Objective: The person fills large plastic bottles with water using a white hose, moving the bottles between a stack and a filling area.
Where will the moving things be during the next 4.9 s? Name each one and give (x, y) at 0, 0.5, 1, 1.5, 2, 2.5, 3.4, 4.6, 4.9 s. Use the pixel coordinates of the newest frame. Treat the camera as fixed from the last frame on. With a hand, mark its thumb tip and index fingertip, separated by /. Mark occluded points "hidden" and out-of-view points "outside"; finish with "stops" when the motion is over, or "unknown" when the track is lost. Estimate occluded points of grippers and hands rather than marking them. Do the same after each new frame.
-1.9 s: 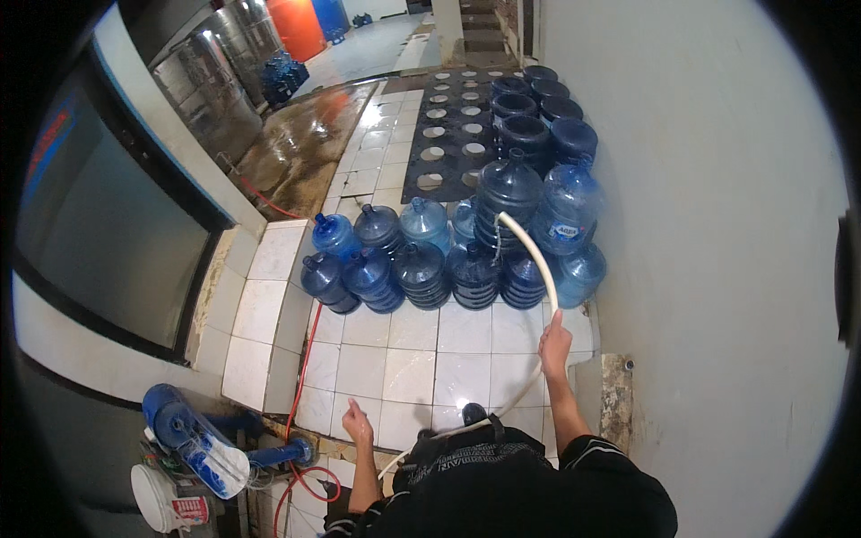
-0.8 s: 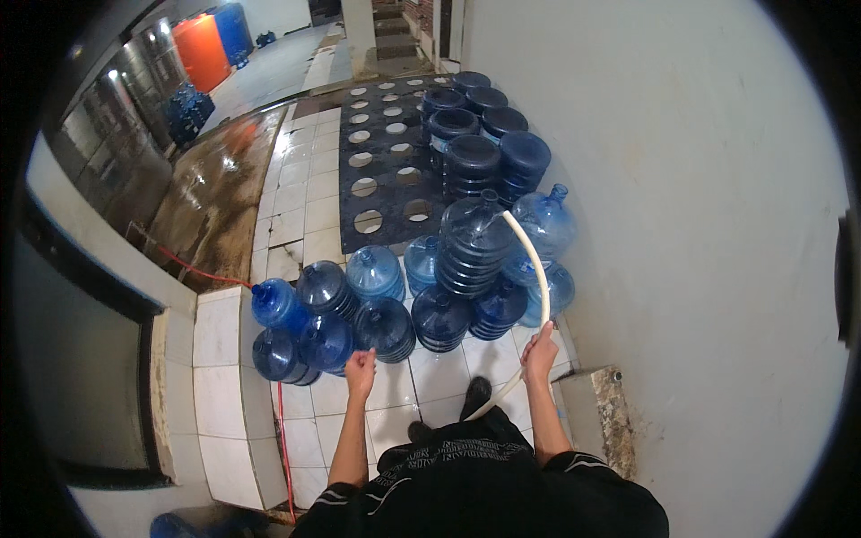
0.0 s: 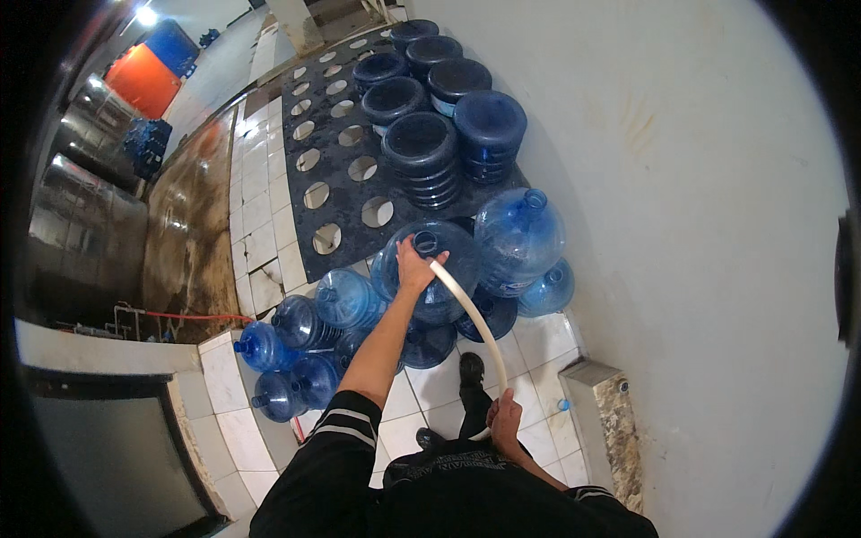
white hose: (479, 323) (470, 316) (426, 326) (328, 426) outside outside outside outside outside
ribbed grey-blue water bottle: (433, 269) (429, 270) (378, 263) (269, 440) outside outside outside outside outside
left hand: (447, 257)/(413, 237) (434, 247)/(413, 244) (341, 246)/(333, 250) (216, 448)/(217, 451) outside outside outside outside outside
right hand: (511, 390)/(496, 414) (511, 378)/(502, 404) (487, 380)/(481, 405) (426, 448)/(436, 462) (330, 530)/(358, 529) outside outside outside outside

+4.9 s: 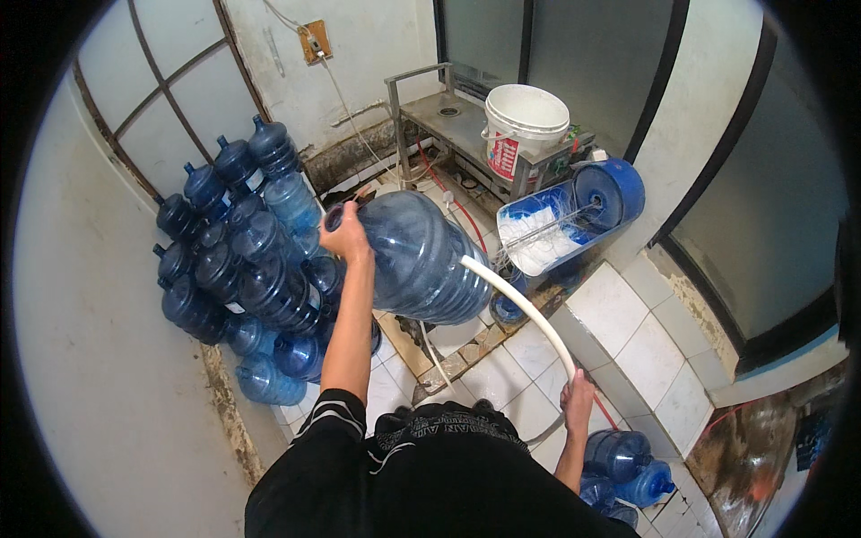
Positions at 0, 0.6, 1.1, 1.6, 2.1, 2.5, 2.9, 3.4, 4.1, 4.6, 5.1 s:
white hose: (529, 309) (482, 299) (447, 319) (505, 307) (499, 312) (483, 306) (495, 311) (483, 318) (490, 412) outside outside
ribbed grey-blue water bottle: (414, 258) (416, 321) (393, 359) (309, 378) (220, 342) (207, 318) (217, 316) (220, 317) (228, 321) hidden hidden
left hand: (350, 203)/(344, 207) (422, 270)/(404, 263) (359, 319)/(342, 328) (261, 351)/(248, 365) (179, 315)/(171, 331) (184, 300)/(176, 311) (199, 300)/(192, 311) (205, 303)/(198, 312) (268, 342)/(256, 343) (392, 387)/(393, 382) (477, 493)/(486, 490)
right hand: (582, 369)/(569, 397) (546, 345)/(550, 371) (512, 338)/(523, 361) (552, 334)/(553, 352) (530, 341)/(536, 357) (507, 345)/(513, 374) (513, 369)/(516, 399) (497, 377)/(506, 400) (478, 462)/(463, 477) outside outside

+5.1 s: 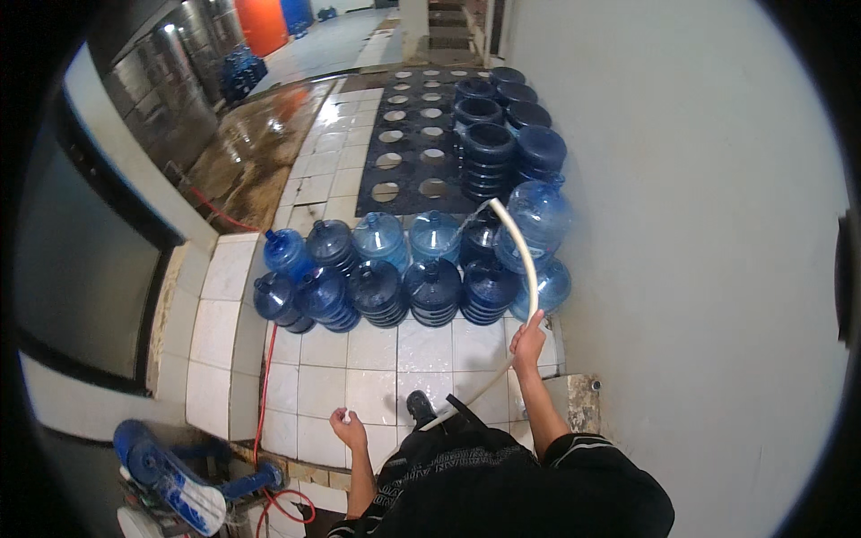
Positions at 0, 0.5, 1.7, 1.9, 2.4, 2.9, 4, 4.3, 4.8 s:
white hose: (526, 256) (574, 254) (549, 257) (541, 253) (472, 248) (307, 371) (210, 519) (195, 506) (167, 505)
light blue Aqua-labelled water bottle: (535, 225) (535, 225) (536, 216) (536, 199) (431, 190) (268, 420) outside outside outside
left hand: (351, 414)/(343, 411) (388, 312)/(383, 307) (551, 195)/(534, 185) (543, 173)/(535, 167) (418, 149)/(406, 155) (240, 377)/(227, 384) outside outside outside
right hand: (542, 312)/(524, 334) (570, 301)/(549, 315) (568, 303)/(551, 319) (564, 302)/(550, 319) (532, 303)/(520, 328) (390, 369)/(412, 389) (203, 470)/(219, 459) (191, 457)/(209, 452) (167, 464)/(185, 460)

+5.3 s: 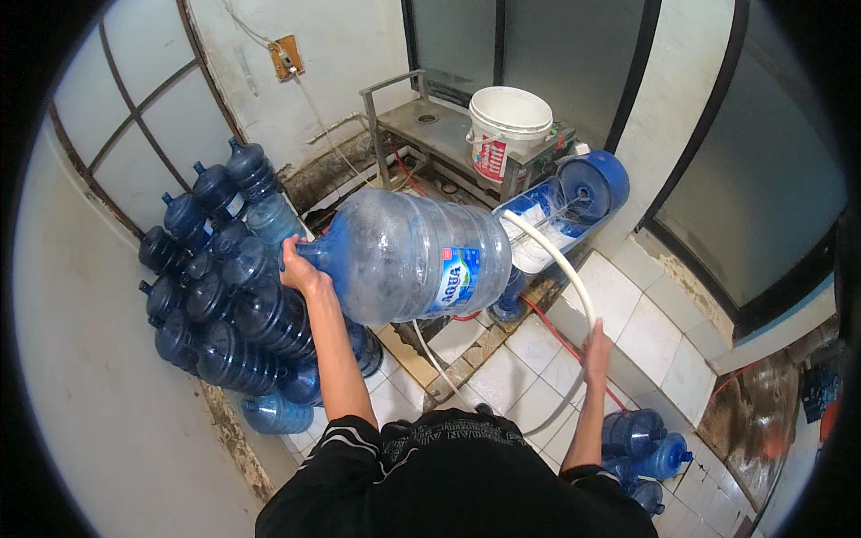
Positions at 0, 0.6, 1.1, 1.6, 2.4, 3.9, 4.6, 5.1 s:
white hose: (562, 262) (491, 288) (432, 337) (450, 327) (477, 314) (482, 381) outside outside
light blue Aqua-labelled water bottle: (410, 257) (422, 303) (399, 352) (307, 423) (189, 408) (195, 390) stops
left hand: (292, 237)/(295, 239) (433, 250)/(419, 245) (377, 325)/(359, 330) (262, 421)/(256, 432) (150, 390)/(147, 401) (200, 393)/(185, 408) (398, 399)/(395, 394) (482, 425)/(483, 419)
right hand: (602, 321)/(592, 348) (561, 337)/(561, 368) (502, 354)/(517, 378) (498, 338)/(511, 359) (500, 352)/(513, 364) (491, 439)/(486, 459) outside outside

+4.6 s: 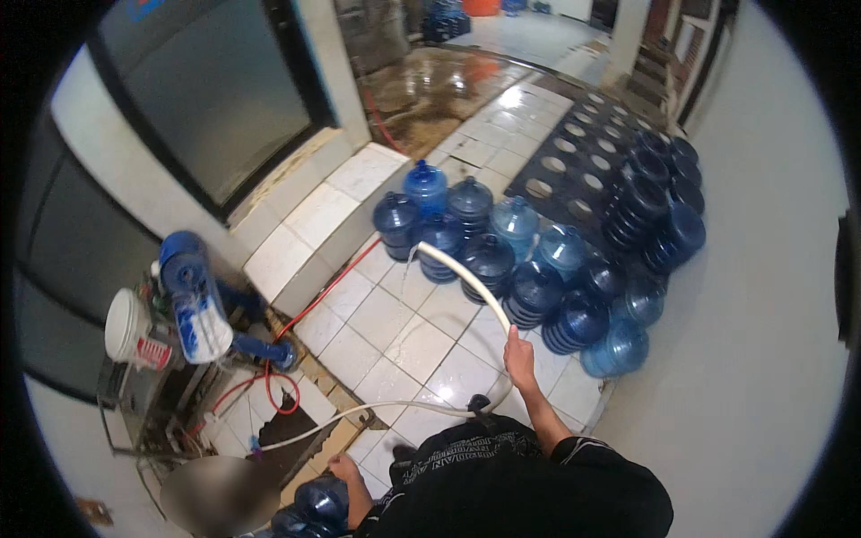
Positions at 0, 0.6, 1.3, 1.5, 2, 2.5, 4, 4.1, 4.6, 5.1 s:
white hose: (475, 281) (497, 218) (419, 187) (418, 188) (422, 214) (379, 223) (190, 335) (187, 327) (164, 318) (163, 337)
dark blue water bottle: (397, 223) (397, 223) (397, 223) (397, 223) (398, 224) (371, 230) (229, 404) (225, 404) (210, 419) (211, 433)
left hand: (340, 454)/(337, 457) (352, 378)/(347, 378) (334, 296)/(329, 297) (368, 247)/(359, 246) (402, 213)/(391, 205) (357, 218)/(344, 215) (183, 453)/(187, 457) (194, 470)/(197, 471) (215, 498)/(212, 496) (221, 515)/(220, 514)
right hand: (513, 329)/(509, 357) (519, 258)/(512, 282) (435, 209)/(434, 228) (432, 208)/(430, 224) (437, 224)/(436, 235) (409, 224)/(417, 236) (211, 278)/(233, 275) (208, 275)/(229, 272) (187, 271)/(206, 272) (184, 293)/(203, 291)

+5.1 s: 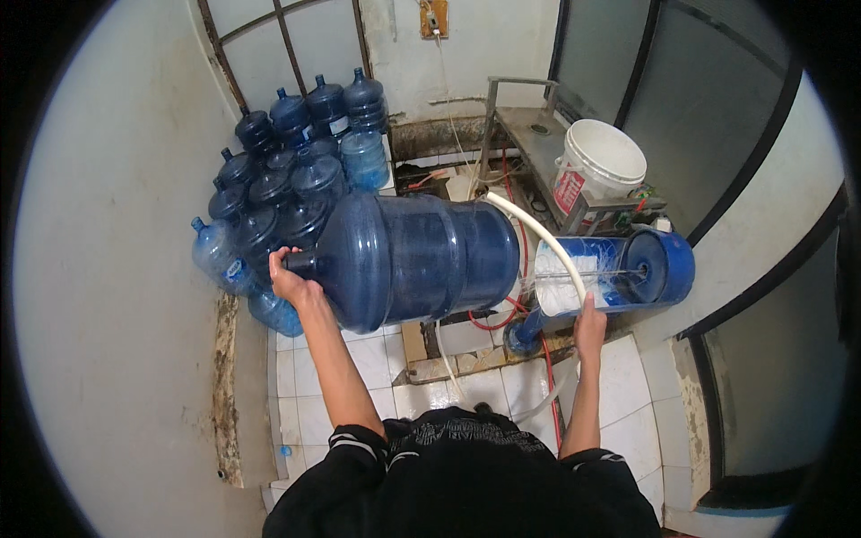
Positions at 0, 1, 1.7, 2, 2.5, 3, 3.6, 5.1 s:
white hose: (550, 239) (472, 302) (429, 348) (449, 344) (539, 332) (577, 371) (521, 342) (392, 519)
dark blue water bottle: (410, 260) (407, 318) (399, 367) (390, 369) (355, 356) (357, 340) (365, 336) hidden
left hand: (279, 251)/(282, 249) (422, 271)/(404, 264) (382, 335)/(362, 343) (373, 338)/(351, 351) (351, 341)/(334, 348) (358, 335)/(344, 336) (371, 335)/(353, 332) outside
right hand: (593, 298)/(583, 328) (536, 345)/(541, 373) (492, 361)/(505, 378) (506, 360)/(516, 380) (571, 370)/(570, 399) (589, 439)/(600, 425) (539, 386)/(552, 407) (403, 476)/(424, 458)

